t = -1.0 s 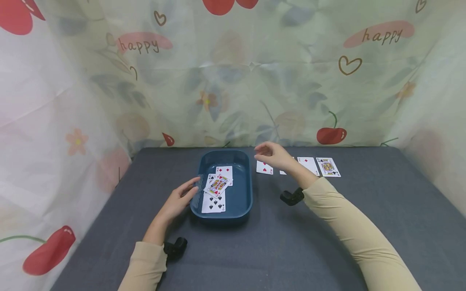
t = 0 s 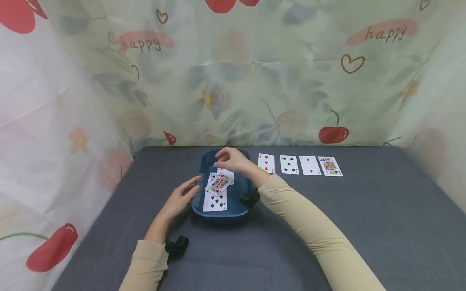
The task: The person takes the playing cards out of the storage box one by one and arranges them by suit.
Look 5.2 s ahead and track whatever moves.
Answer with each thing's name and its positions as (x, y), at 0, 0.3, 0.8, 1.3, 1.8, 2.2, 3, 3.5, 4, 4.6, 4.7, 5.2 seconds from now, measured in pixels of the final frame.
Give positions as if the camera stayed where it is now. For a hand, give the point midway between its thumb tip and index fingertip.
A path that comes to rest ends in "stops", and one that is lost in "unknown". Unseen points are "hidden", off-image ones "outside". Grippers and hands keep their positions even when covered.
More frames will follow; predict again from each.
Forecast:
king of hearts card: (219, 184) (219, 184) (219, 184) (218, 184) (216, 182) (217, 177) (232, 174) (245, 174) (261, 172) (271, 182) stops
right hand: (217, 160) (216, 166) (218, 174) (222, 178) (219, 170) (218, 164) (232, 162) (245, 162) (262, 158) (269, 169) (269, 170) (269, 173)

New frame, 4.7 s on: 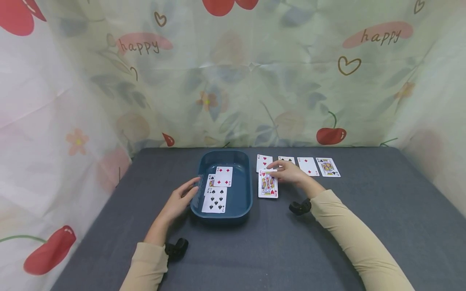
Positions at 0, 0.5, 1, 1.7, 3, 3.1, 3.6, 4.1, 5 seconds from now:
right hand: (267, 171) (267, 174) (266, 174) (261, 168) (212, 170) (211, 172) (211, 176) (212, 187) (214, 191)

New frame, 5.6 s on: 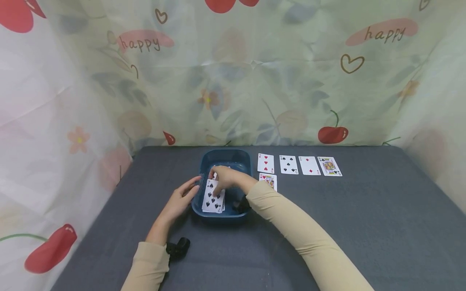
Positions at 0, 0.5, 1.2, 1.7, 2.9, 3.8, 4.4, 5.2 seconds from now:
eight of spades card: (213, 196) (215, 184) (231, 176) (245, 172) (283, 175) (294, 185) stops
right hand: (213, 186) (214, 172) (232, 165) (247, 160) (285, 162) (293, 172) (292, 175) (284, 172)

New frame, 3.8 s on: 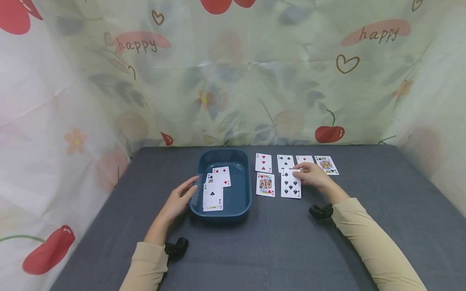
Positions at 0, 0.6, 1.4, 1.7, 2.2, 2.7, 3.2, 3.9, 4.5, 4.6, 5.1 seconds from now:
right hand: (291, 171) (290, 174) (282, 172) (267, 170) (242, 168) (223, 169) (212, 170) (212, 176) (214, 186) stops

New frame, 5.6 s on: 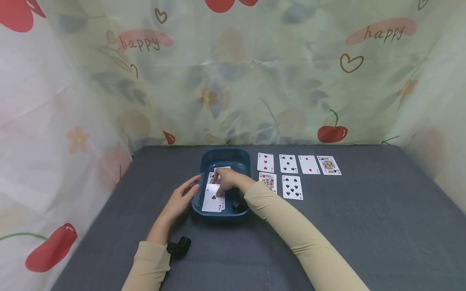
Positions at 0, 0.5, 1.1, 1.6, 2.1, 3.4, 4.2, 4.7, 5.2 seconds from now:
ace of clubs card: (213, 198) (211, 196) (218, 186) (226, 181) (241, 177) (309, 177) (344, 184) (341, 188) (341, 188)
right hand: (216, 187) (213, 179) (219, 168) (227, 163) (243, 159) (309, 160) (342, 167) (339, 171) (338, 172)

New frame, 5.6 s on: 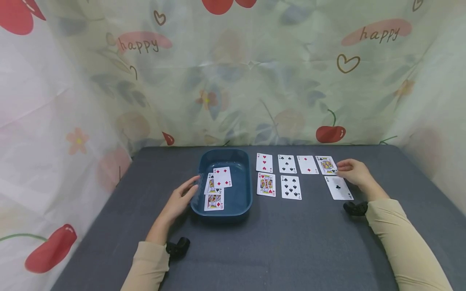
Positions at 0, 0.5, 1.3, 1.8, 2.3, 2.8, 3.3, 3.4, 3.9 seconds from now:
right hand: (333, 168) (306, 162) (259, 162) (235, 159) (218, 160) (215, 165) (218, 170) (219, 171) (221, 174)

